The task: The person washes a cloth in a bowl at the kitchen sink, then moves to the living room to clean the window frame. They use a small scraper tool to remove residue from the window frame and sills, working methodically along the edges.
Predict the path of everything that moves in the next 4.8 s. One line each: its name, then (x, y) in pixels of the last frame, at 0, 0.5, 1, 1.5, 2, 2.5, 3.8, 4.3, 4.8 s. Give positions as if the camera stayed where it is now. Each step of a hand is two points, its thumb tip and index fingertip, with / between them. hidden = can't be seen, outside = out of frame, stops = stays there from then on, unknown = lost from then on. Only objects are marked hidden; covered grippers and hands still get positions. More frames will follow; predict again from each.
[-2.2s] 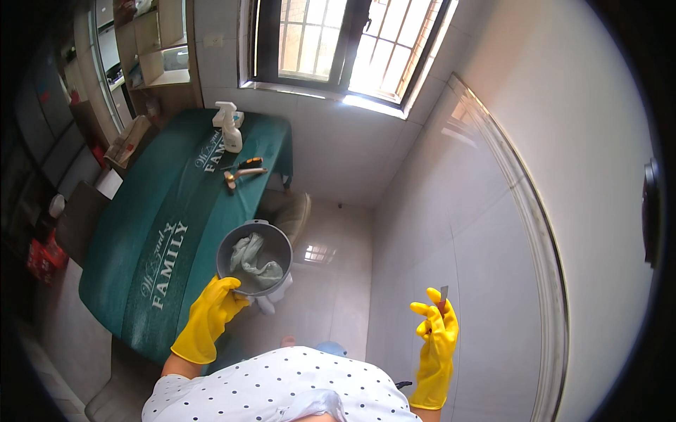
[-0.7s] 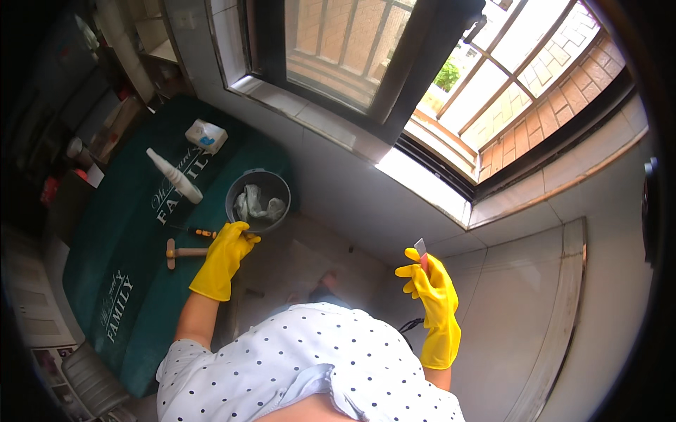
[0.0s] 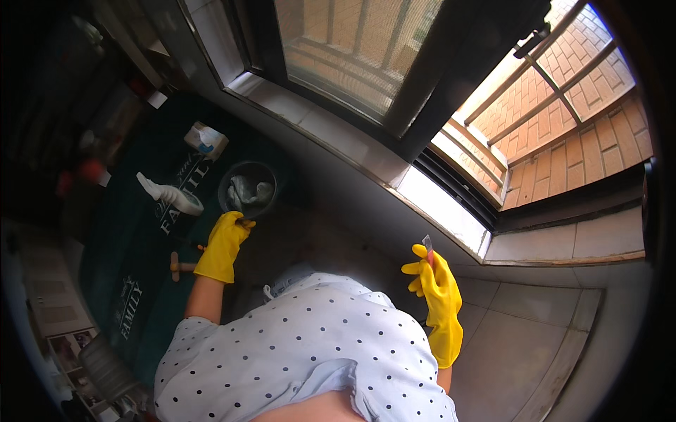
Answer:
gray plastic bowl with wet cloth: (248, 190) (238, 186) stops
small red-handled scraper: (430, 253) (385, 207) (341, 162) (264, 122) (233, 77) (211, 49) (200, 45) (202, 42) (200, 30)
left hand: (246, 228)/(243, 217) (218, 209)/(228, 210) (218, 182)/(247, 165) (323, 168)/(334, 154) (204, 205)/(217, 190) (131, 104)/(135, 89) unknown
right hand: (425, 262)/(421, 250) (386, 216)/(376, 211) (352, 166)/(324, 164) (286, 117)/(256, 127) (247, 67)/(228, 78) (223, 39)/(204, 53) (206, 44)/(185, 54) (206, 41)/(185, 54) (205, 29)/(184, 40)

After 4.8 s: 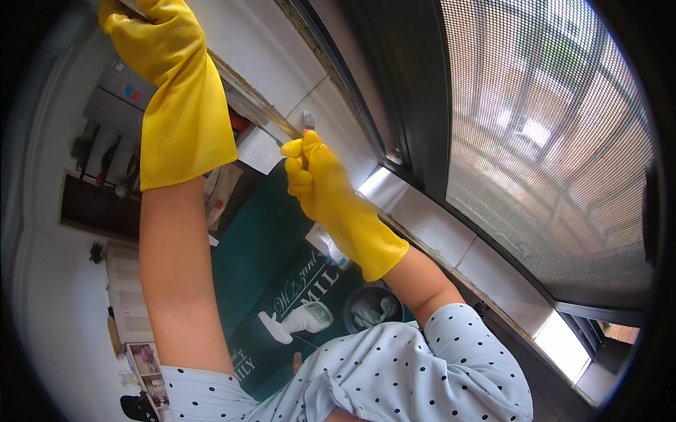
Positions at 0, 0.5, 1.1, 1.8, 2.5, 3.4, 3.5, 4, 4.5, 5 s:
small red-handled scraper: (309, 127) (315, 121) (323, 109) (325, 114) (330, 107) (329, 93) (330, 99) (317, 82) (318, 76) (315, 123)
left hand: (141, 6)/(133, 4) (138, 9)/(132, 7) (120, 23)/(127, 7) (110, 27)/(111, 18) (130, 16)/(135, 6) (138, 7)/(137, 2) (139, 7)/(134, 3) outside (137, 5)/(145, 9) (127, 13)/(140, 8)
right hand: (318, 124)/(288, 147) (325, 117)/(295, 139) (327, 114)/(299, 134) (343, 118)/(321, 140) (347, 115)/(327, 127) (355, 100)/(331, 118) (355, 106)/(327, 124) (327, 83)/(292, 105) (328, 80)/(297, 94) (325, 123)/(295, 141)

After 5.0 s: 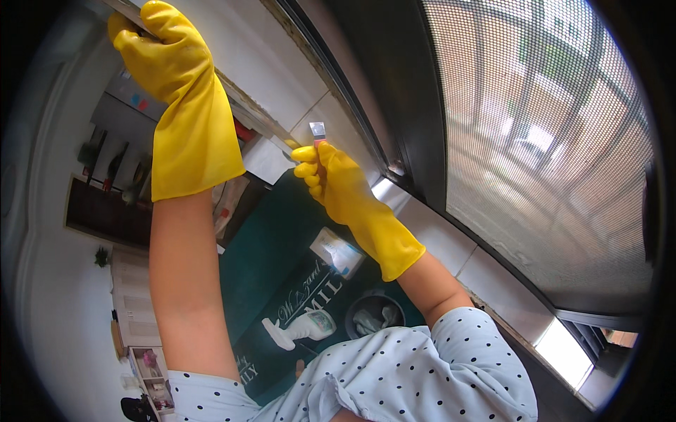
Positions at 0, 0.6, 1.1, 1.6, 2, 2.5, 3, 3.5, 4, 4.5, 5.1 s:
small red-handled scraper: (319, 136) (310, 142) (308, 141) (308, 138) (308, 140) (310, 139) (306, 137) (304, 132) (299, 136) (314, 126) (316, 118)
left hand: (136, 26)/(149, 21) (144, 23)/(155, 17) (147, 21)/(154, 16) (149, 19)/(154, 14) (145, 24)/(151, 20) (151, 23)/(156, 20) (148, 20)/(156, 21) (148, 21)/(155, 29) stops
right hand: (329, 136)/(300, 153) (320, 145)/(304, 160) (316, 144)/(300, 163) (318, 141)/(298, 158) (319, 141)/(298, 160) (322, 137)/(298, 158) (316, 135)/(293, 158) (312, 132)/(280, 150) (308, 134)/(279, 158) (326, 126)/(294, 154) (331, 122)/(312, 149)

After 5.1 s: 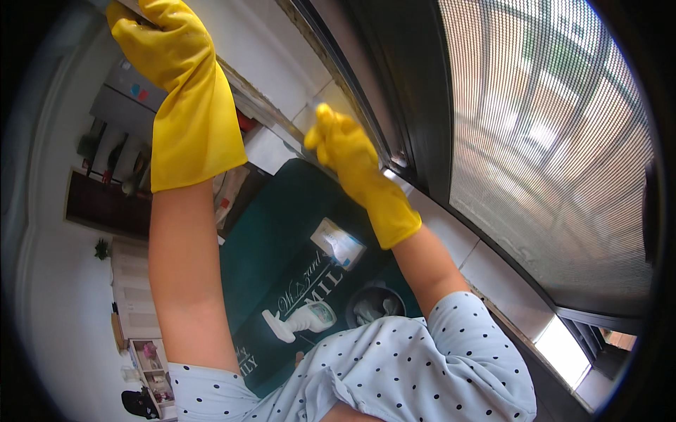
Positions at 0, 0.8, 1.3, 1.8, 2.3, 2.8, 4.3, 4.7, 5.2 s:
small red-handled scraper: (318, 107) (326, 118) (325, 121) (335, 114) (336, 109) (336, 102) (335, 133) (329, 134) (326, 140)
left hand: (144, 16)/(158, 10) outside/(165, 1) (137, 15)/(151, 8) outside/(160, 2) (154, 4)/outside (153, 6)/(155, 0) (141, 7)/(149, 6) (143, 5)/(150, 5) (147, 5)/(147, 8)
right hand: (333, 111)/(313, 139) (336, 123)/(325, 141) (334, 127)/(323, 145) (352, 118)/(338, 131) (350, 119)/(336, 122) (346, 124)/(332, 120) (332, 148)/(331, 145) (328, 154)/(327, 148) (331, 147)/(325, 158)

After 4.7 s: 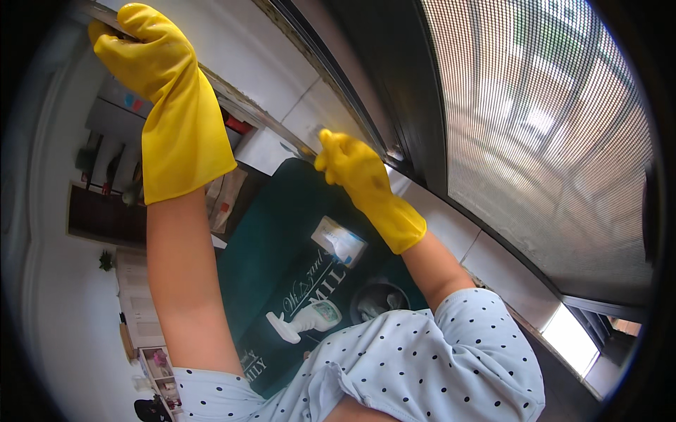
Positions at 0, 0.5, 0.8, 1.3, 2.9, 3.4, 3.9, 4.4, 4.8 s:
small red-handled scraper: (320, 134) (316, 140) (311, 143) (309, 141) (308, 122) (306, 125) (310, 127) (261, 85) (238, 58)
left hand: (124, 21)/(131, 21) (129, 20)/(129, 23) (129, 18)/(121, 23) (131, 9)/(103, 25) outside/(104, 13) (363, 263)/(373, 252) (365, 287)/(368, 271) (342, 301)/(352, 280) (349, 295)/(358, 275)
right hand: (320, 155)/(320, 149) (322, 147)/(317, 159) (320, 149)/(315, 156) (320, 149)/(311, 159) (315, 130)/(313, 141) (314, 129)/(310, 147) (327, 133)/(314, 142) (282, 93)/(267, 110) (259, 64)/(249, 83)

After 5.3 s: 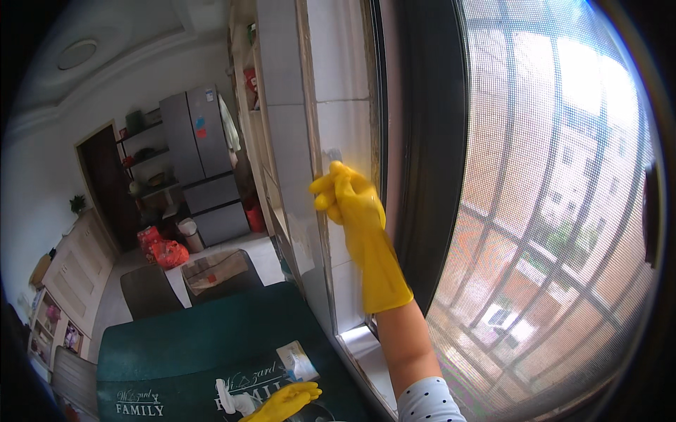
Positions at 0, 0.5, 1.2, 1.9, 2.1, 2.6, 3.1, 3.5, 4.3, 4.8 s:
small red-handled scraper: (334, 159) (329, 130) (337, 79) (331, 41) (336, 89) (369, 109) (335, 62) outside outside (347, 95)
left hand: (293, 395)/(306, 386) (301, 396)/(308, 386) (294, 407)/(299, 390) (299, 409)/(305, 389) stops
right hand: (346, 168)/(323, 177) (337, 141)/(314, 151) (343, 82)/(312, 94) (333, 41)/(313, 57) (347, 92)/(326, 108) (375, 112)/(360, 127) (347, 61)/(324, 75) (353, 3)/(355, 9) outside (342, 103)/(346, 83)

